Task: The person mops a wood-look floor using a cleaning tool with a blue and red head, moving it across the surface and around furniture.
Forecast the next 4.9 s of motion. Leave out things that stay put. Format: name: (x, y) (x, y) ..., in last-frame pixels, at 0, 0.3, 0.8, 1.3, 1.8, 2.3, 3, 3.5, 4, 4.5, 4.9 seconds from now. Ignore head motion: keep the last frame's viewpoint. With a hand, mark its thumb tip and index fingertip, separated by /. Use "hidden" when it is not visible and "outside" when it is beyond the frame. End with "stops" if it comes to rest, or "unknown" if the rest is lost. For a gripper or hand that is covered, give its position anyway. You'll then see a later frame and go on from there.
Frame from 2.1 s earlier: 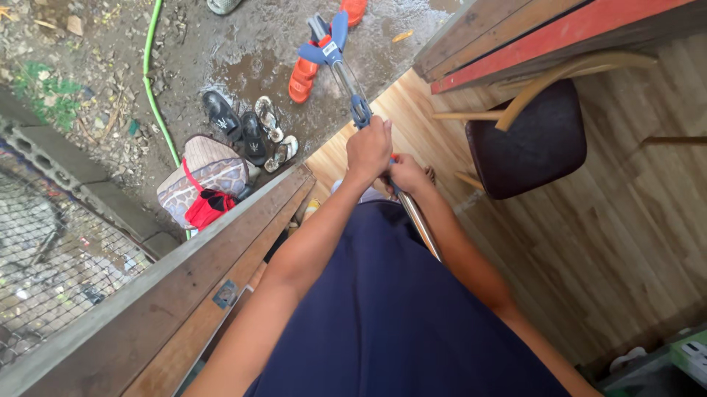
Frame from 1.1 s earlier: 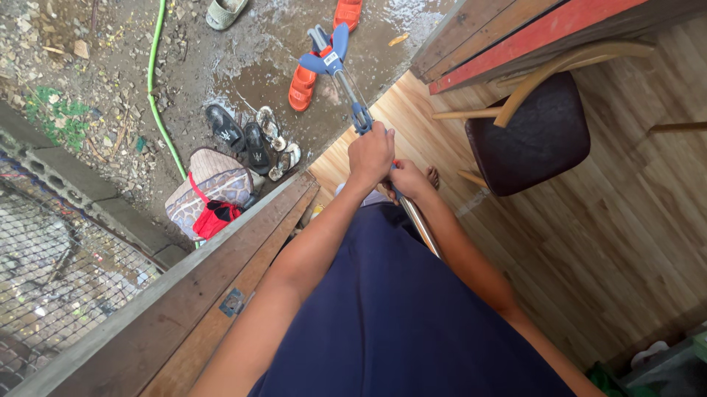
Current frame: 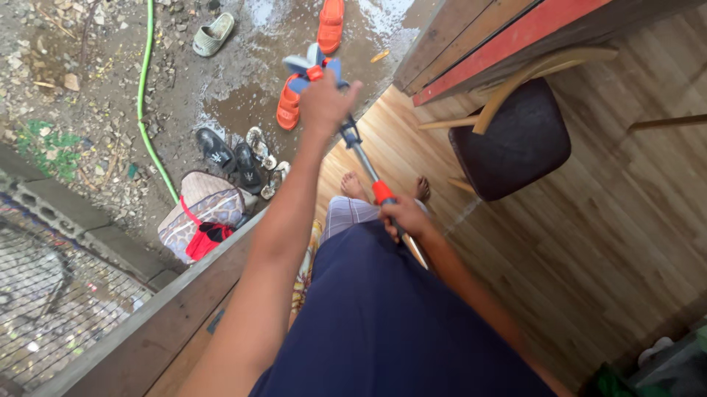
sponge mop with blue and red head: (382, 192) (385, 183) (386, 187) (387, 181) (384, 207) (383, 186) (382, 195) stops
left hand: (357, 90)/(335, 89) (385, 144)/(372, 135) (401, 170)/(382, 151) (373, 151)/(366, 132) (343, 101)/(330, 91) (380, 145)/(369, 152) (389, 157)/(378, 163) stops
right hand: (382, 212)/(377, 205) (378, 193)/(377, 195) (384, 184)/(381, 194) (384, 196)/(383, 201) (383, 230)/(378, 220) (379, 203)/(377, 205) (377, 199)/(379, 204) stops

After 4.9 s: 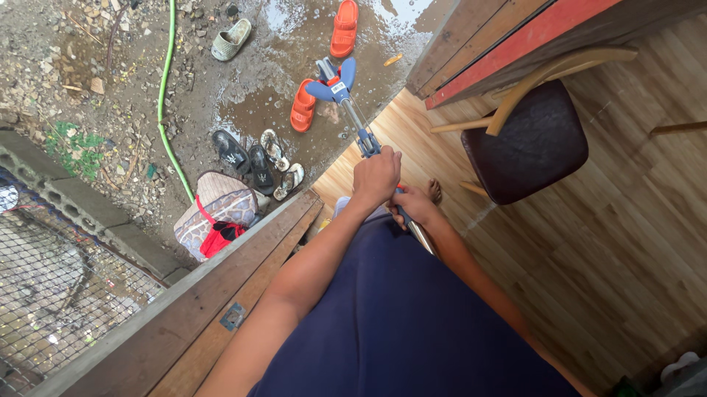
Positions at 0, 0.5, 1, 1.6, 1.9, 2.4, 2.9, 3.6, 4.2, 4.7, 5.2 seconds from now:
sponge mop with blue and red head: (397, 191) (393, 193) (392, 202) (399, 191) (391, 204) (426, 255) (522, 346) outside outside outside outside
left hand: (400, 153)/(389, 160) (350, 99)/(342, 108) (349, 89)/(334, 92) (399, 170)/(389, 170) (351, 112)/(340, 104) (402, 196)/(391, 194) (491, 303)/(483, 290) outside outside outside outside
right hand: (390, 196)/(390, 202) (391, 211)/(388, 205) (392, 222)/(387, 217) (387, 207)/(388, 209) (386, 223)/(386, 218) (424, 268)/(422, 262) (516, 346)/(510, 348) (634, 342)/(631, 342) outside (622, 392)/(626, 392) outside

